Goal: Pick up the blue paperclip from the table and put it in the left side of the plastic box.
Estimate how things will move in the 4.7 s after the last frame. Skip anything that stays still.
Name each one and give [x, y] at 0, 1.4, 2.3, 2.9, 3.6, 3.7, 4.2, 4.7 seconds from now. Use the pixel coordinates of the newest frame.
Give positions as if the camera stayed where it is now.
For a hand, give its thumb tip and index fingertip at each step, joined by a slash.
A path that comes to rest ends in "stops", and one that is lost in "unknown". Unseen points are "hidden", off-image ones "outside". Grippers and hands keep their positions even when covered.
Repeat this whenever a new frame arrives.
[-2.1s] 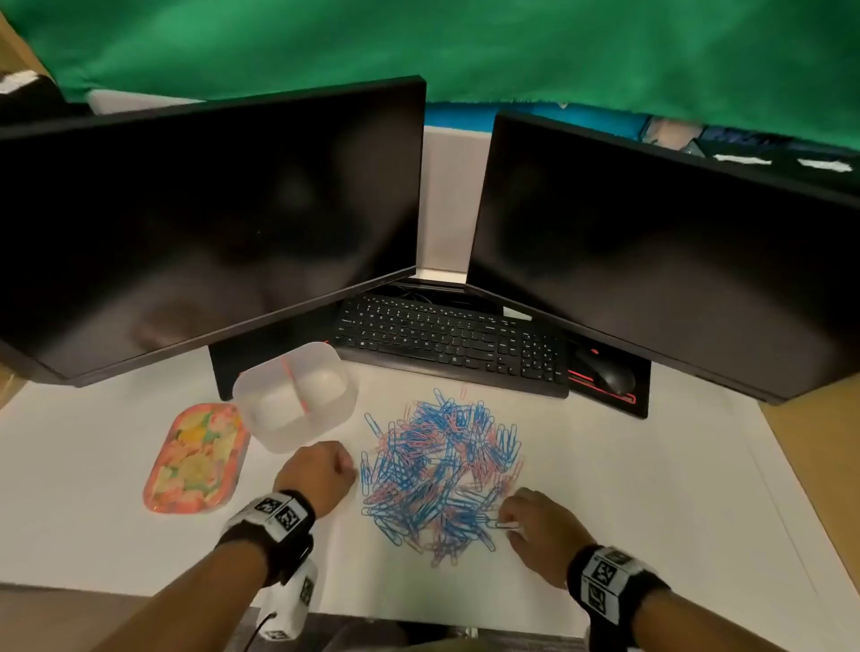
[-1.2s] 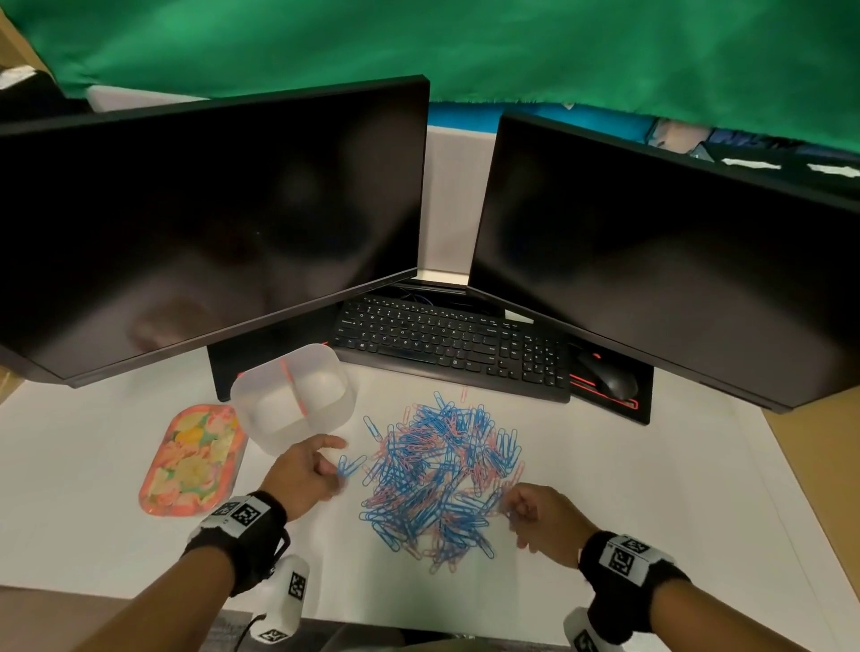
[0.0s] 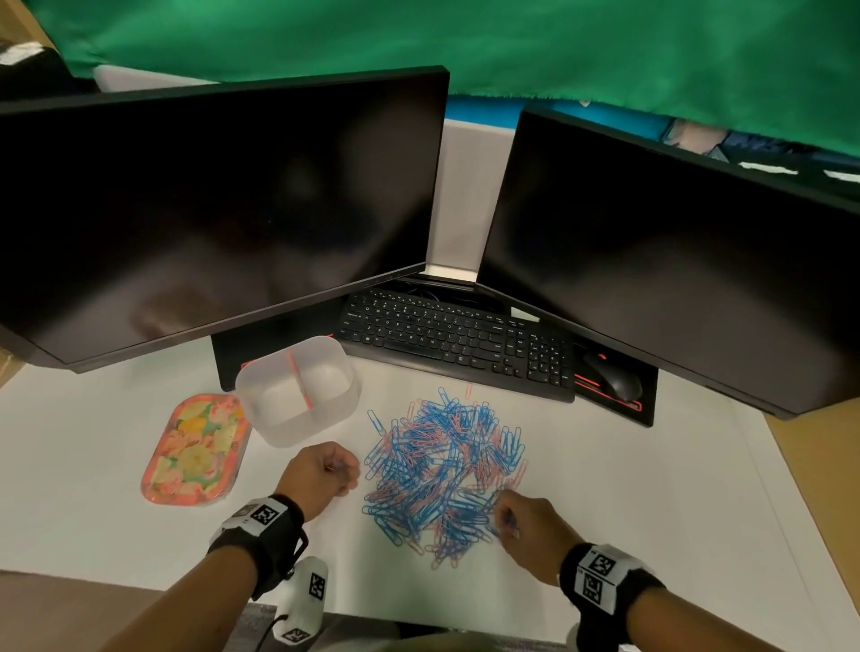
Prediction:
small bunch of blue paperclips: [341, 470] [323, 438] [260, 414] stops
small bunch of blue paperclips: hidden [457, 453] [350, 424] [277, 405] stops
left hand: [345, 478]/[350, 475] [327, 431]/[343, 423] [264, 350]/[273, 348] [371, 501]/[384, 498] [366, 490]/[375, 491] [358, 490]/[377, 478] [347, 494]/[352, 505] [358, 472]/[365, 466]
right hand: [510, 531]/[495, 532] [447, 436]/[430, 439] [322, 356]/[309, 358] [485, 507]/[476, 515] [484, 497]/[470, 491] [489, 494]/[471, 486] [476, 478]/[483, 493] [485, 486]/[466, 486]

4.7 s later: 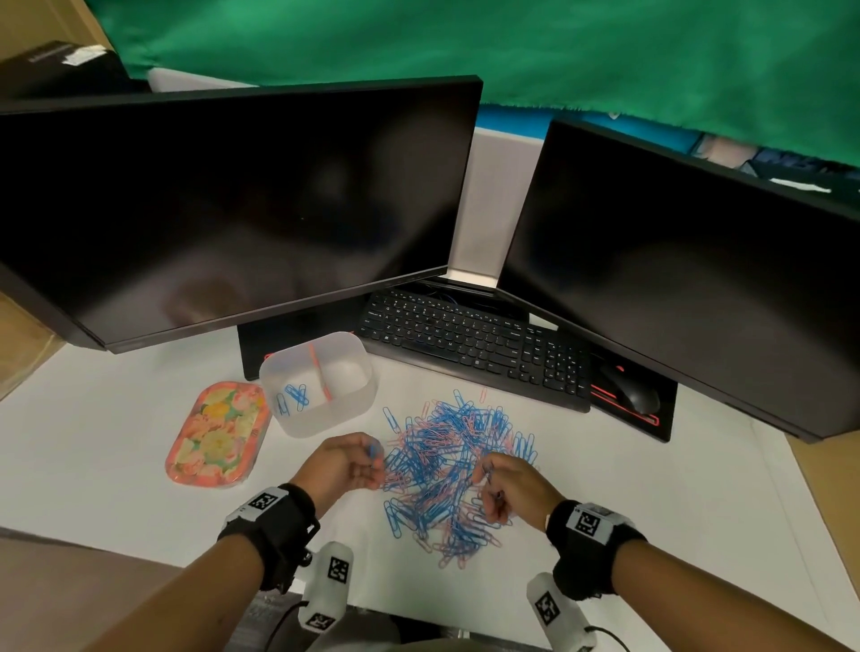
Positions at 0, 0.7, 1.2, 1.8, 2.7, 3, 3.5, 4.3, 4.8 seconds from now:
small bunch of blue paperclips: [372, 453] [375, 479] [372, 474] [370, 468] [313, 416] [294, 399] stops
small bunch of blue paperclips: hidden hidden hidden hidden [343, 369] [313, 360] [313, 373] [313, 393] [313, 393]
left hand: [373, 464]/[379, 459] [405, 488]/[375, 499] [384, 503]/[384, 505] [392, 480]/[391, 486] [288, 337]/[293, 357] [264, 331]/[269, 342] [332, 394]/[344, 397] [397, 516]/[404, 518] [386, 501]/[388, 508]
right hand: [496, 489]/[478, 487] [498, 491]/[491, 499] [505, 492]/[489, 493] [497, 472]/[504, 489] [317, 351]/[312, 359] [292, 342]/[287, 352] [386, 358]/[375, 365] [510, 508]/[501, 510] [514, 512]/[497, 508]

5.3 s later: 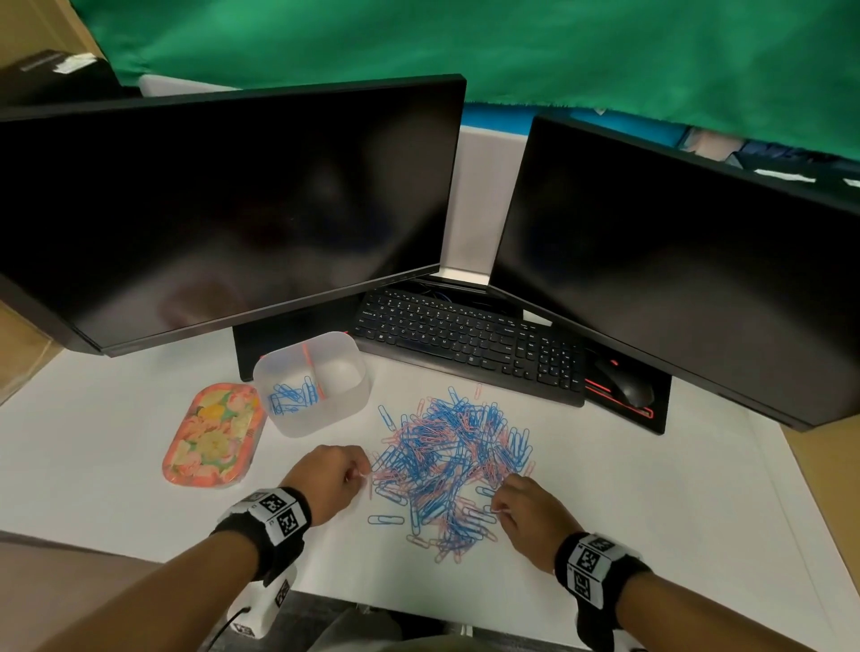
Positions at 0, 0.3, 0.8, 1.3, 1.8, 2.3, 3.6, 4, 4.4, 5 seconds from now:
small bunch of blue paperclips: hidden hidden hidden hidden hidden hidden [319, 369] [305, 382] [292, 395] [292, 395]
left hand: [356, 476]/[368, 472] [344, 475]/[352, 468] [388, 510]/[389, 511] [381, 479]/[402, 475] [420, 513]/[402, 506] [397, 500]/[399, 503] [251, 361]/[260, 362] [297, 402]/[309, 403] [359, 462]/[371, 460] [390, 498]/[393, 501]
right hand: [502, 506]/[497, 509] [501, 504]/[492, 499] [505, 500]/[492, 498] [514, 468]/[494, 472] [497, 494]/[480, 487] [501, 491]/[478, 486] [300, 360]/[289, 358] [342, 351]/[331, 356] [460, 432]/[454, 443] [481, 510]/[476, 511]

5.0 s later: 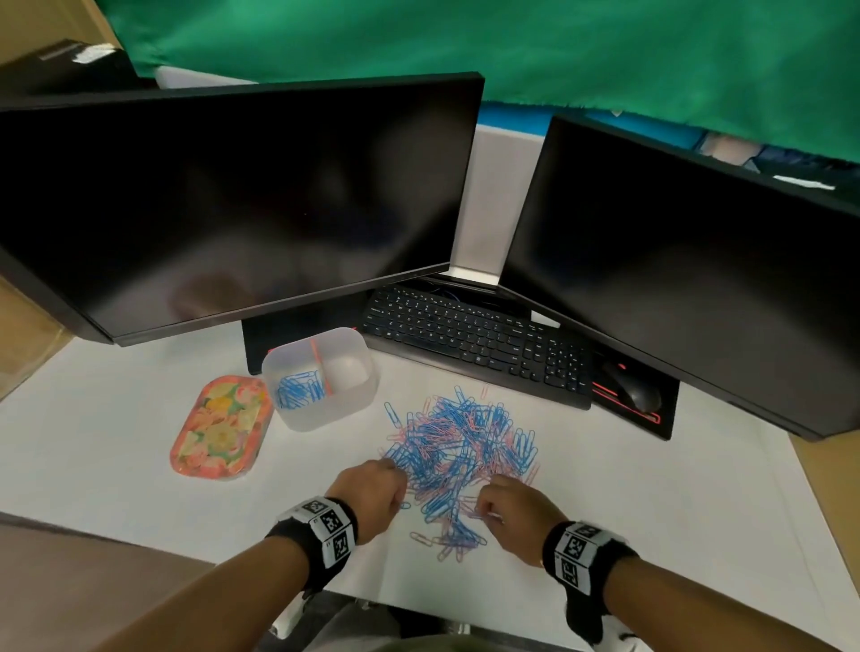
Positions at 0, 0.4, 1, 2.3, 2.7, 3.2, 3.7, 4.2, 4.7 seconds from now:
small bunch of blue paperclips: hidden hidden hidden [459, 521] [422, 468] [371, 397] [290, 385] [290, 385] hidden
left hand: [395, 495]/[398, 498] [387, 491]/[398, 493] [386, 475]/[404, 477] [423, 496]/[429, 504] [399, 471]/[412, 467] [297, 362]/[304, 372] [265, 371]/[278, 371] [369, 438]/[379, 436] [381, 452]/[384, 448]
right hand: [486, 510]/[480, 511] [488, 497]/[479, 502] [479, 483]/[478, 496] [474, 519]/[459, 523] [473, 474]/[472, 489] [355, 382]/[351, 387] [296, 351]/[286, 351] [433, 412]/[431, 426] [491, 428]/[478, 431]

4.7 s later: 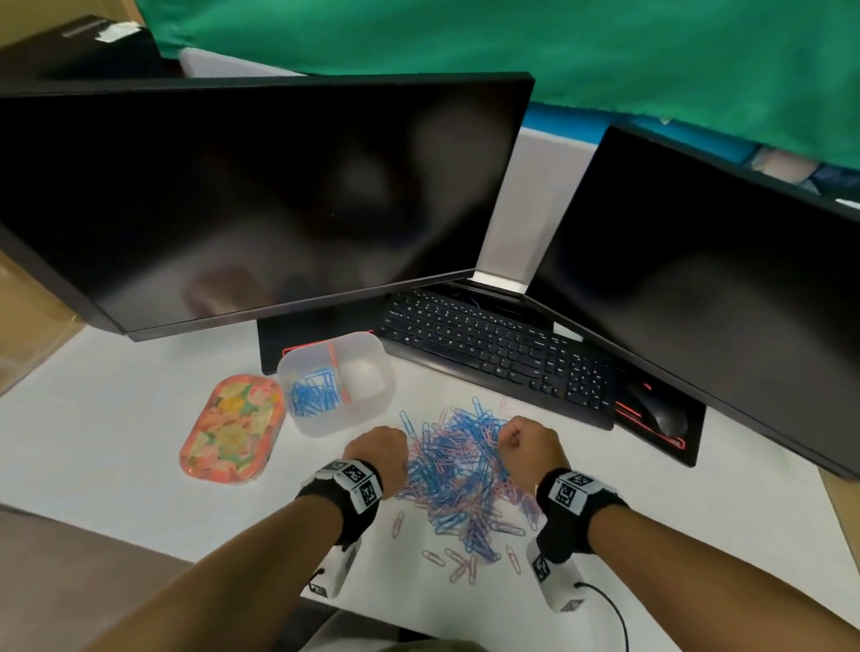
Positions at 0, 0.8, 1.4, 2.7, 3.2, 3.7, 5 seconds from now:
small bunch of blue paperclips: hidden hidden hidden [594, 466] [559, 473] hidden hidden
left hand: [396, 463]/[399, 458] [400, 423]/[418, 419] [399, 425]/[421, 422] [406, 424]/[409, 421] [410, 416]/[426, 414] [418, 421]/[431, 430] [322, 355]/[336, 356]
right hand: [511, 446]/[498, 448] [517, 430]/[528, 440] [520, 433]/[529, 429] [580, 470]/[573, 461] [562, 474]/[548, 463] [568, 475]/[566, 484] [396, 358]/[386, 359]

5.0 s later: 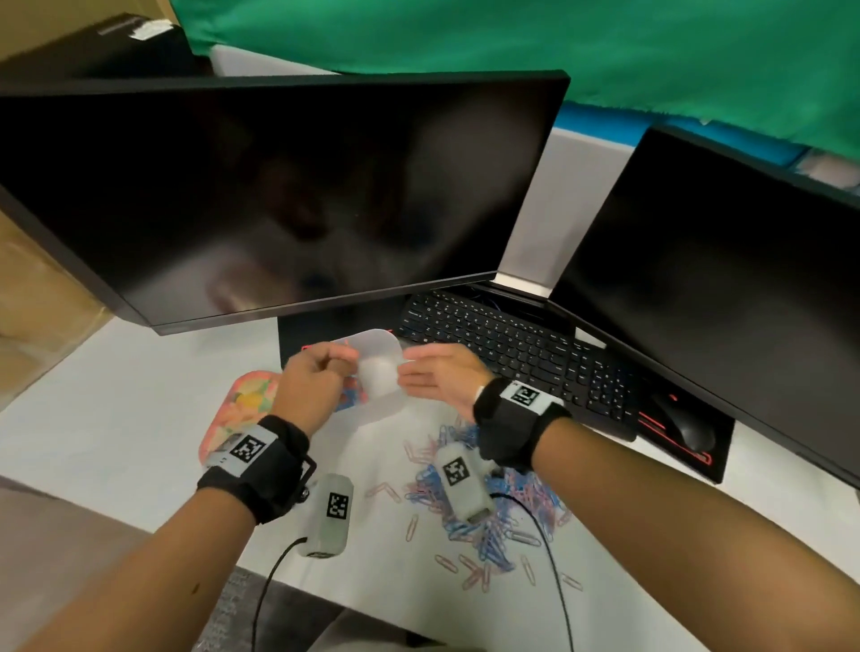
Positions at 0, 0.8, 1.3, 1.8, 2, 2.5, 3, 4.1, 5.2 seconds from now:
left hand: [342, 356]/[356, 358] [457, 516]/[454, 512] [445, 492]/[454, 502] [425, 469]/[443, 457] [401, 438]/[410, 439] [419, 468]/[423, 459] [432, 490]/[442, 493] [443, 501]/[447, 507] [453, 494]/[451, 488]
right hand: [416, 361]/[405, 362] [495, 555]/[501, 556] [525, 529]/[508, 505] [563, 500]/[555, 473] [600, 490]/[588, 478] [579, 497]/[575, 473] [584, 486]/[570, 480] [587, 490]/[583, 492] [582, 486]/[579, 488]

